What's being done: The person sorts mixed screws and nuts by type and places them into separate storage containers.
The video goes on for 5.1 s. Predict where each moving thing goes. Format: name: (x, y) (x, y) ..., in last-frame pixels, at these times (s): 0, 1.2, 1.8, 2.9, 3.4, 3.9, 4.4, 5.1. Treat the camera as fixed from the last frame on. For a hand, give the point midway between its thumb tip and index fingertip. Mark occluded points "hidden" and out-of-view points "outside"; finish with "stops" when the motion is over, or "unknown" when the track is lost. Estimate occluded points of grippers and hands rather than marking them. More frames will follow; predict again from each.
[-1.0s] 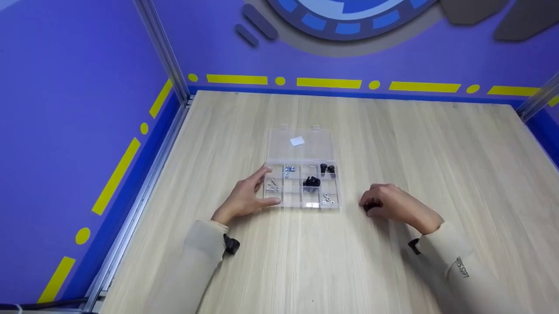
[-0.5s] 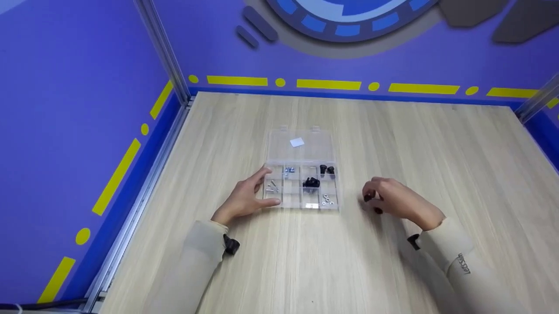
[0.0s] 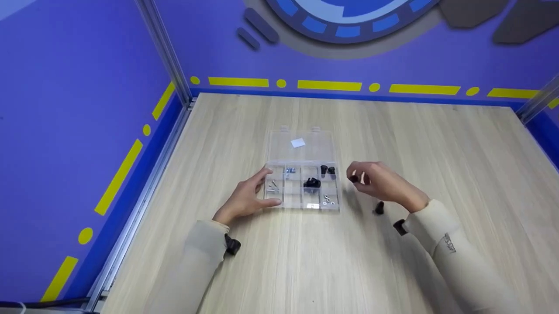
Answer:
large black bolt: (354, 179) (330, 168) (329, 169) hidden hidden (330, 171) (331, 171) hidden
right hand: (356, 186) (333, 173) (332, 173) (334, 174) (337, 174) (338, 173) (339, 174) (368, 196)

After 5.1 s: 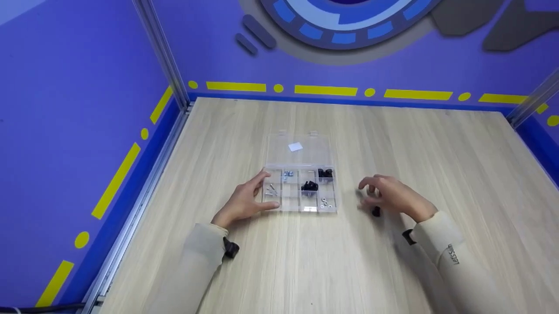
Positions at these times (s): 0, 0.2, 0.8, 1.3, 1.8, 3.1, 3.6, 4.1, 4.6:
large black bolt: (376, 211) (376, 211) (376, 209) (376, 209) (368, 197) (329, 172) (325, 170) hidden hidden
right hand: (364, 199) (366, 207) (374, 215) (375, 215) (367, 204) (331, 177) (325, 177) stops

